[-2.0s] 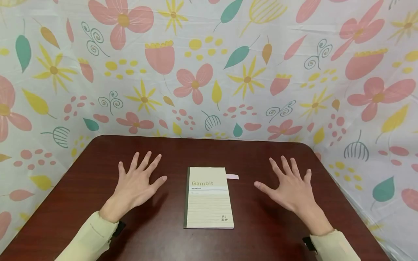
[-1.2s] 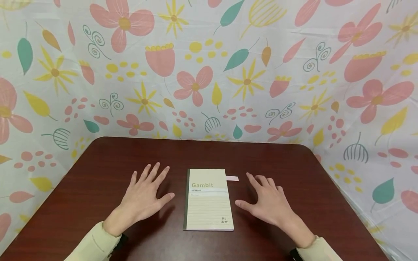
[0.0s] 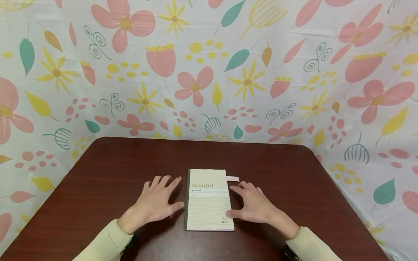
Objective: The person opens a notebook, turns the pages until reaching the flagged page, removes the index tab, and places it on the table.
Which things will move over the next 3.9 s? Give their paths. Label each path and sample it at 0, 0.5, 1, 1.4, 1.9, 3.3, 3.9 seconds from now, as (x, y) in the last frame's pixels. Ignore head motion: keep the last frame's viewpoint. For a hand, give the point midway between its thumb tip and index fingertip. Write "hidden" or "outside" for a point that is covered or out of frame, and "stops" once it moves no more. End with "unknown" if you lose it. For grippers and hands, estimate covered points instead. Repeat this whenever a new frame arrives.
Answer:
left hand: (189, 190) (192, 195) (193, 198) (192, 198) (192, 198) (169, 172) (163, 171)
right hand: (234, 200) (234, 201) (234, 199) (235, 193) (233, 186) (202, 178) (194, 182)

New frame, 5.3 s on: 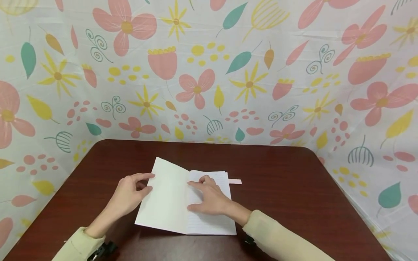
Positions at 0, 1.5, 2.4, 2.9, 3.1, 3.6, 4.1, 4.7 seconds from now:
right hand: (195, 196) (234, 200) (235, 199) (236, 200) (235, 199) (235, 198) (232, 197) (229, 194)

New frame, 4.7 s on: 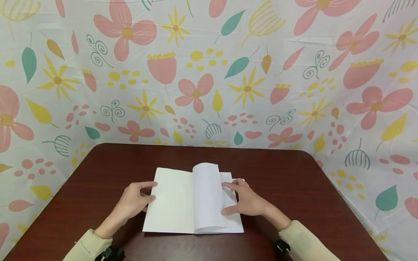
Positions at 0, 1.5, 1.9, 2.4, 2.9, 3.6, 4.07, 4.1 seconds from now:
right hand: (228, 197) (205, 187) (189, 190) (178, 194) (170, 197) (183, 197) (215, 196) (217, 197)

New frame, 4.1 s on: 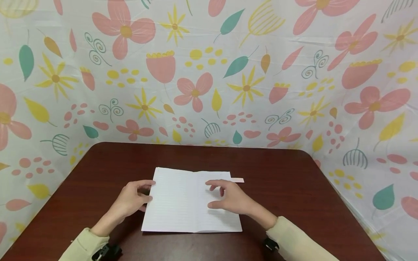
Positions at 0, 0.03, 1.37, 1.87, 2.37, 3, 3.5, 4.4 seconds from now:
right hand: (213, 195) (216, 196) (237, 205) (235, 204) (231, 200) (229, 191) (226, 185) (201, 185)

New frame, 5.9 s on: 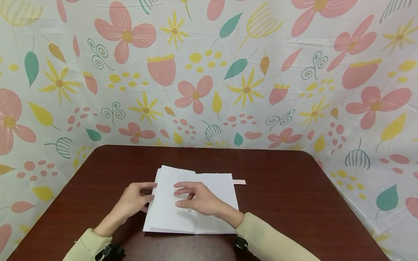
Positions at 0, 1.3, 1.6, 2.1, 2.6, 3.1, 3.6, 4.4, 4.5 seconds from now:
right hand: (181, 196) (199, 203) (209, 203) (227, 200) (237, 203) (238, 206) (238, 206) (233, 205) (232, 204)

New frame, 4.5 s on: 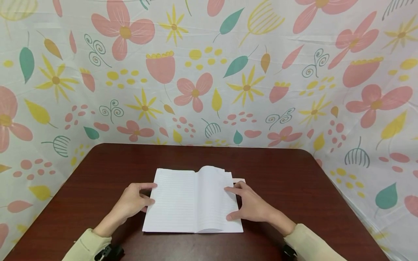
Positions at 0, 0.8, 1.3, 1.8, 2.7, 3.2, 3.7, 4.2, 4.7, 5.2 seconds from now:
right hand: (232, 203) (220, 199) (214, 196) (207, 191) (199, 186) (191, 187) (184, 186) (182, 190) (180, 191) (194, 190)

